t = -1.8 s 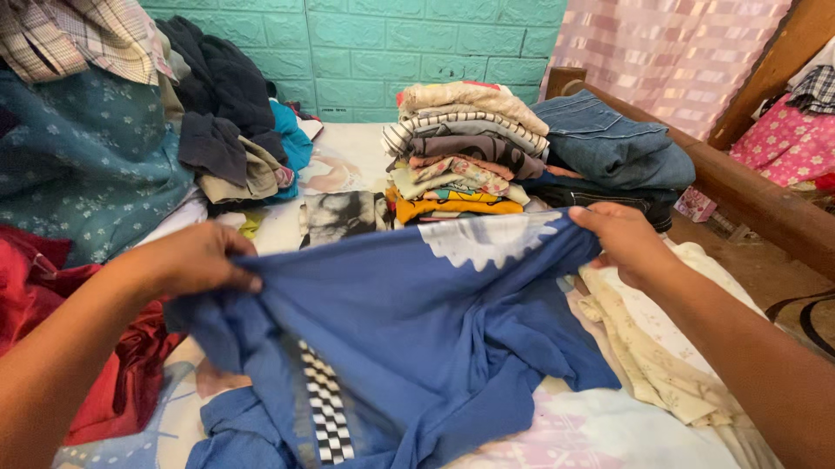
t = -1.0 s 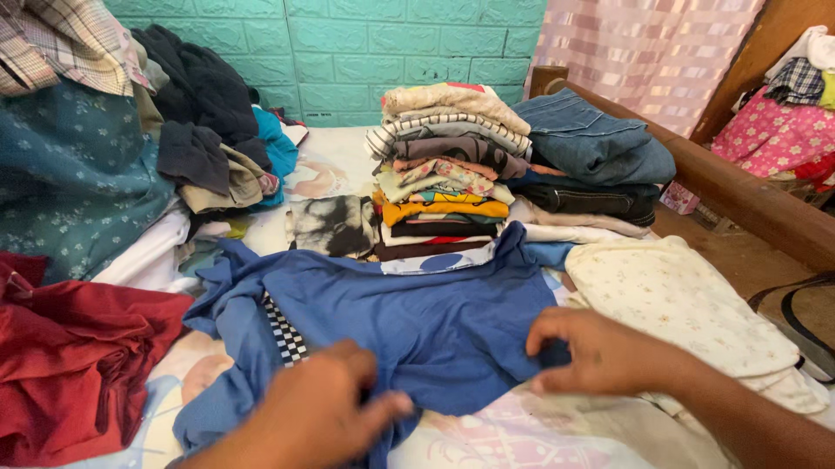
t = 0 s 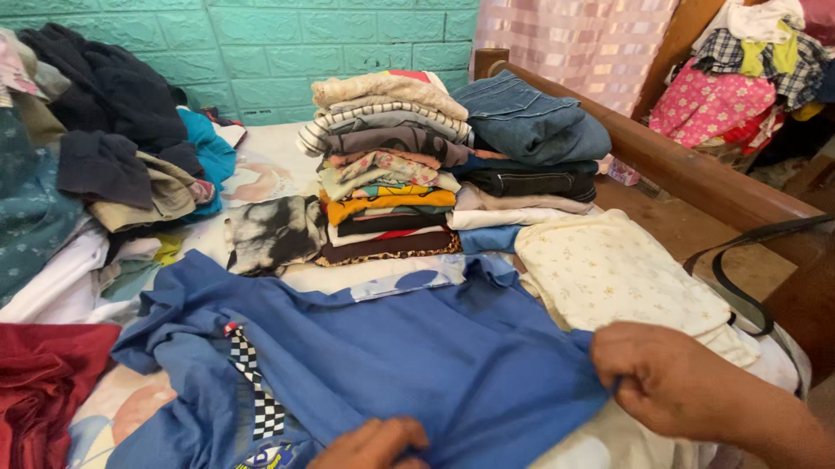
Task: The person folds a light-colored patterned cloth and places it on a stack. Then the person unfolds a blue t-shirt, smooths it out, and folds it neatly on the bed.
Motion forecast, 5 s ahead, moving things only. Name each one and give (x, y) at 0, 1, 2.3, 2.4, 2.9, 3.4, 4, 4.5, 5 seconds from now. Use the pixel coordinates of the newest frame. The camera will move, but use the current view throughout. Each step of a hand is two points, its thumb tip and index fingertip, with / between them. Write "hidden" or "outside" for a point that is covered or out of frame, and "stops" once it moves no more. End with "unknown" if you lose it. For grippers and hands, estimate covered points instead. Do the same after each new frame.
blue t-shirt with checkered stripe: (365, 365) (363, 351) (353, 322) (352, 320) (357, 320) (362, 317) (373, 343) (391, 357) (369, 364)
left hand: (417, 461)/(418, 433) (240, 349)/(249, 308) (412, 420)/(415, 402) (406, 405)/(410, 386) (410, 417)/(403, 413) (405, 370)/(404, 338) (433, 468)/(444, 454) (378, 392)/(371, 370) (218, 343)/(208, 320)
right hand: (628, 396)/(614, 386) (484, 226)/(483, 218) (558, 350)/(545, 329) (564, 356)/(541, 321) (550, 316)/(552, 315) (525, 278)/(530, 279) (638, 372)/(642, 370) (560, 377)/(553, 361) (466, 292)/(467, 269)

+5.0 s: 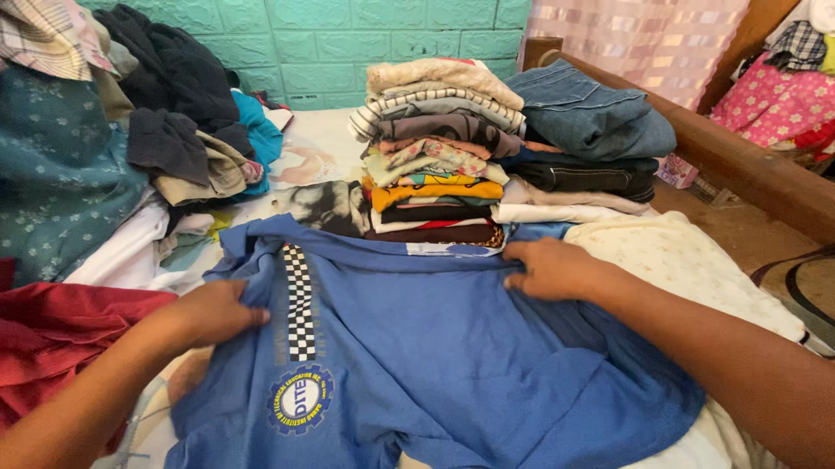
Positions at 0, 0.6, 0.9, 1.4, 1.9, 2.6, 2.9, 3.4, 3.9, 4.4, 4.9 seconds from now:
blue t-shirt with checkered stripe: (411, 349) (377, 321) (380, 319) (381, 313) (378, 318) (388, 318) (389, 320) (403, 336) (401, 337) stops
left hand: (270, 316)/(261, 294) (219, 239)/(192, 227) (352, 338)/(337, 314) (403, 388)/(408, 370) (410, 420)/(412, 396) (404, 409)/(405, 393) (431, 424)/(444, 400) (427, 465)/(424, 448) (552, 411)/(549, 394) (571, 381)/(560, 378) (554, 347)/(547, 354)
right hand: (512, 284)/(513, 262) (499, 294)/(502, 236) (479, 311)/(477, 277) (471, 276)/(473, 269) (471, 307)/(467, 251) (642, 401)/(606, 352) (643, 376)/(642, 366) (671, 452)/(654, 436) (534, 283)/(555, 270) (551, 241)/(559, 242) (550, 250)/(550, 263)

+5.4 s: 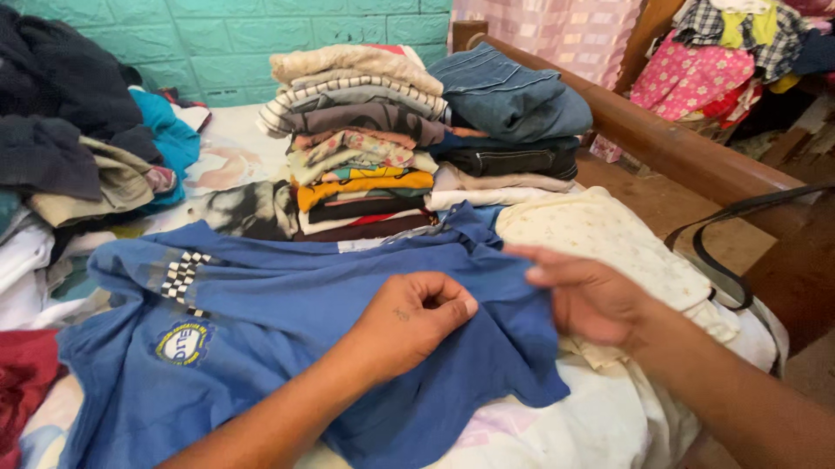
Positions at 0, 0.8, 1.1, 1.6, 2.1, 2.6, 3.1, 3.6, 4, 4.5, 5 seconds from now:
blue t-shirt with checkered stripe: (313, 332) (316, 330) (317, 331) (314, 338) (314, 346) (323, 338) (314, 336) (309, 354) (281, 328) (269, 327) (252, 338)
left hand: (473, 305)/(469, 313) (513, 416)/(510, 398) (522, 394)/(524, 389) (476, 416)/(471, 399) (168, 348)/(154, 340) (139, 333)/(117, 313) (117, 337)/(110, 335) (93, 383)/(62, 360) (51, 419)/(32, 376) (30, 395)/(46, 356) outside
right hand: (530, 273)/(498, 253) (546, 317)/(538, 260) (545, 287)/(527, 255) (522, 327)/(512, 290) outside outside outside outside/(147, 447) outside/(171, 425) (213, 456)/(204, 442) outside

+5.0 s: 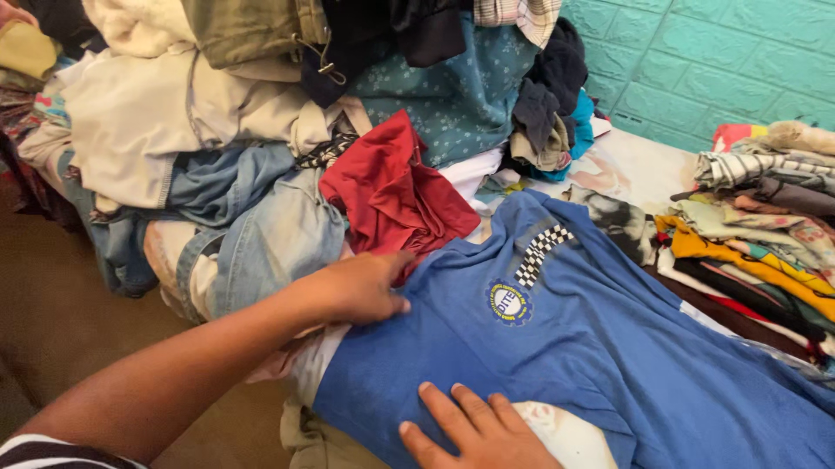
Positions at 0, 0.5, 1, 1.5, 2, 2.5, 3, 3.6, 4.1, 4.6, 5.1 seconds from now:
blue t-shirt with checkered stripe: (594, 336) (588, 343) (605, 348) (618, 350) (623, 355) (623, 355) (614, 351) (622, 356) (624, 353) (593, 363) (577, 380)
left hand: (405, 309)/(411, 256) (395, 289)/(406, 254) (437, 341)/(445, 332) (412, 382)/(429, 368) (446, 277)/(440, 278) (456, 259)/(454, 241) (461, 220)/(461, 206) (437, 245)/(426, 252) (404, 302)/(393, 288) (374, 297)/(356, 290) (355, 300)/(356, 272)
right hand: (437, 465)/(410, 430) (451, 435)/(442, 417) (503, 378)/(496, 320) (496, 355)/(491, 359) (501, 334)/(501, 342) (483, 334)/(504, 308) (477, 259)/(472, 254) (495, 276)/(498, 233) (507, 400)/(534, 381) (484, 460)/(504, 452) outside

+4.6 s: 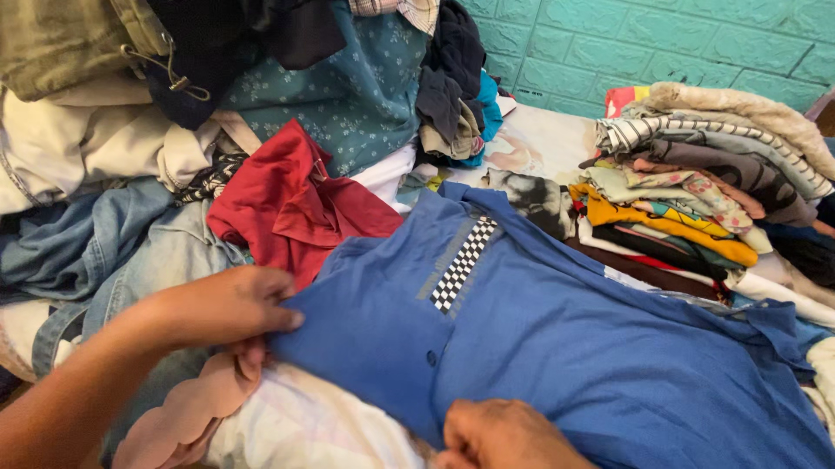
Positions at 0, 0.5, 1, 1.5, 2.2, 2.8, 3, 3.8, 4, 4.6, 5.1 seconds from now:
blue t-shirt with checkered stripe: (535, 339) (523, 358) (528, 350) (549, 361) (557, 378) (577, 383) (566, 388) (620, 417) (600, 409) (592, 397) (588, 403)
left hand: (305, 321)/(285, 317) (285, 328)/(281, 297) outside outside (520, 459)/(508, 447) outside outside outside outside outside outside
right hand: (449, 461)/(467, 447) outside outside outside outside outside outside outside outside outside outside

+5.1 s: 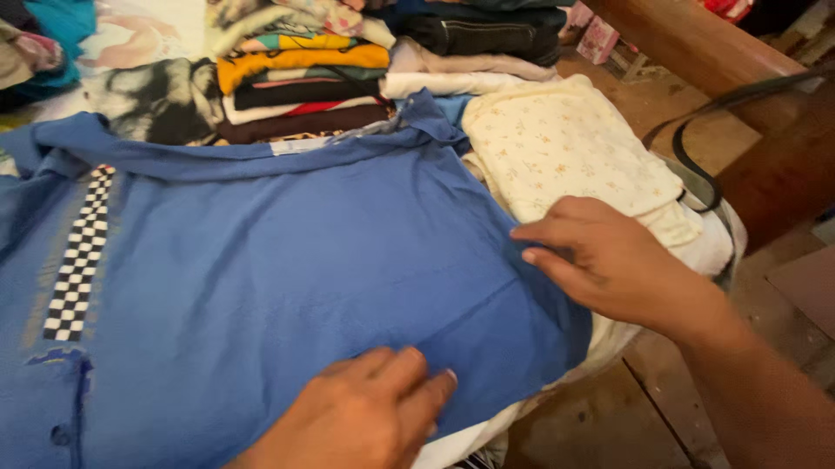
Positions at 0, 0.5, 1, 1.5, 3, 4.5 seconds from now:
blue t-shirt with checkered stripe: (241, 306) (248, 312) (226, 317) (242, 320) (244, 262) (220, 245)
left hand: (422, 432)/(443, 386) outside/(317, 419) (82, 468)/(51, 366) outside outside outside
right hand: (535, 264)/(527, 252) (535, 298)/(522, 258) (490, 406)/(462, 324) (531, 386)/(495, 336) (617, 247)/(602, 236) (458, 295)/(421, 262)

